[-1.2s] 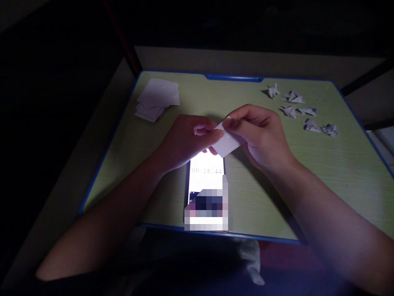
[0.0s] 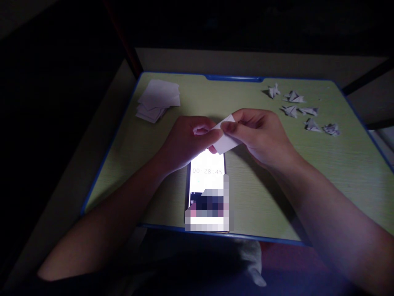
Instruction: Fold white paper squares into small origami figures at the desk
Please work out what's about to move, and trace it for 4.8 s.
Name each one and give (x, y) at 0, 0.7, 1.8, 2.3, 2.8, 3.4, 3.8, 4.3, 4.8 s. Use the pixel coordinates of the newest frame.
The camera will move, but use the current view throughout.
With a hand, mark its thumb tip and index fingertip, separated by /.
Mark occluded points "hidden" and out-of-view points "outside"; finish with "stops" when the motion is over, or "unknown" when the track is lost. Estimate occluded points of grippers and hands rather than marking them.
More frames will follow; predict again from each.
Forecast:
partly folded white paper square: (226, 136) (225, 133) (224, 130) (226, 135) (222, 130) (220, 134) (215, 138) stops
left hand: (222, 133)/(219, 141) (221, 129)/(215, 134) (221, 131)/(217, 135) (223, 135)/(218, 140) (219, 128)/(215, 134) (217, 127)/(215, 133) (213, 120)/(209, 123) (212, 122)/(212, 125) (213, 122)/(215, 126)
right hand: (219, 125)/(226, 131) (220, 123)/(225, 128) (219, 124)/(223, 125) (227, 119)/(234, 125) (221, 120)/(225, 126) (222, 124)/(220, 127) (217, 127)/(217, 130) stops

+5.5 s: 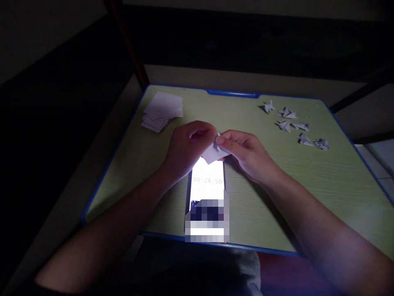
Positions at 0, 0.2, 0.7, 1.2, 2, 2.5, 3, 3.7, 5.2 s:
partly folded white paper square: (214, 150) (215, 148) (216, 148) (216, 149) (217, 144) (216, 146) (216, 146) (216, 144) (221, 143)
left hand: (215, 134)/(216, 138) (214, 133)/(217, 136) (217, 133)/(216, 134) (219, 135)/(216, 140) (219, 132)/(216, 135) (218, 132)/(218, 139) (218, 133)/(217, 138) (214, 133)/(215, 138) (225, 144)/(216, 151)
right hand: (216, 139)/(216, 149) (217, 139)/(217, 149) (217, 141)/(221, 147) (213, 145)/(221, 148) (215, 145)/(220, 148) (217, 140)/(219, 150) (217, 141)/(218, 150) (217, 141)/(218, 144) (224, 132)/(227, 134)

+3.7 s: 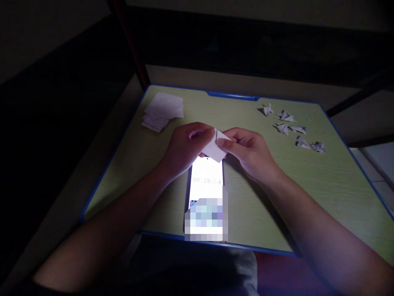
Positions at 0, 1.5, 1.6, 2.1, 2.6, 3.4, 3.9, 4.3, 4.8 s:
partly folded white paper square: (216, 146) (221, 144) (221, 144) (222, 148) (222, 147) (219, 147) (220, 147) (220, 148) (223, 151)
left hand: (214, 134)/(215, 140) (225, 146)/(216, 152) (224, 145)/(214, 156) (224, 148)/(215, 156) (224, 146)/(218, 156) (222, 147)/(216, 155) (226, 149)/(221, 154) (224, 150)/(218, 156) (226, 152)/(220, 158)
right hand: (216, 142)/(218, 145) (224, 134)/(226, 135) (224, 135)/(226, 135) (226, 136)/(226, 138) (226, 133)/(225, 135) (221, 138)/(222, 138) (221, 137)/(225, 139) (223, 138)/(227, 139) (226, 141)/(234, 141)

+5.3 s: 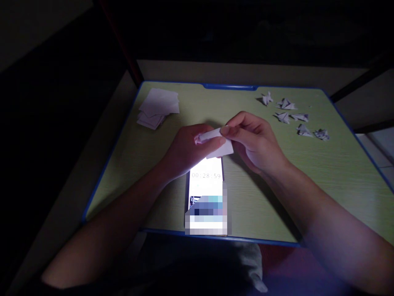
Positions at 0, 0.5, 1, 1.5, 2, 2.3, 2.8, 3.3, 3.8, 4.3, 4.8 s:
left hand: (224, 141)/(216, 148) (218, 135)/(213, 141) (221, 134)/(217, 145) (218, 134)/(216, 143) (213, 133)/(210, 136) (214, 132)/(210, 139) (218, 135)/(215, 142) (216, 136)/(214, 142) (214, 139)/(213, 140) (213, 136)/(212, 137) (214, 133)/(214, 137)
right hand: (219, 133)/(230, 133) (218, 132)/(222, 134) (221, 130)/(233, 136) (227, 130)/(236, 132) (226, 123)/(236, 130) (226, 126)/(236, 131) (221, 133)/(234, 138) (219, 134)/(224, 135) (216, 138)/(225, 140) (221, 132)/(228, 135) (215, 134)/(221, 136)

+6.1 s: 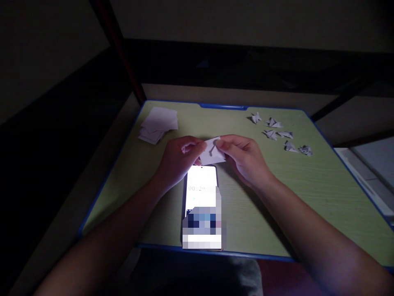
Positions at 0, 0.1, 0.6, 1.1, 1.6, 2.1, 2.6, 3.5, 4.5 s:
left hand: (208, 146)/(205, 149) (213, 151)/(210, 153) (214, 154)/(213, 154) (216, 157)/(213, 153) (213, 155)/(210, 156) (212, 150)/(210, 156) (215, 155)/(210, 155) (216, 156)/(211, 158) (209, 144)/(205, 149)
right hand: (215, 143)/(214, 146) (215, 144)/(214, 146) (216, 143)/(215, 145) (215, 146)/(214, 148) (213, 147)/(213, 150) (211, 151)/(213, 151) (216, 144)/(216, 148) (214, 145)/(218, 149) (208, 150)/(216, 158)

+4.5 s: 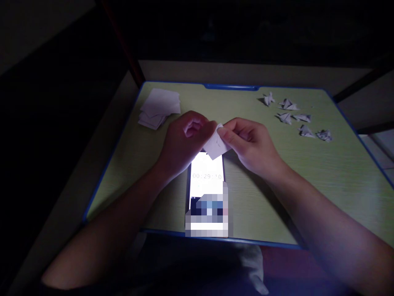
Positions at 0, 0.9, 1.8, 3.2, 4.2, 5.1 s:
partly folded white paper square: (216, 141) (210, 146) (213, 144) (213, 146) (216, 140) (215, 140)
left hand: (215, 126)/(210, 133) (213, 129)/(212, 133) (216, 129)/(211, 134) (211, 128)/(204, 136) (211, 130)/(209, 135) (209, 136)/(205, 141)
right hand: (214, 132)/(222, 142) (206, 141)/(218, 148) (208, 140)/(220, 146) (211, 138)/(219, 145) (214, 136)/(221, 144) (216, 137)/(220, 142)

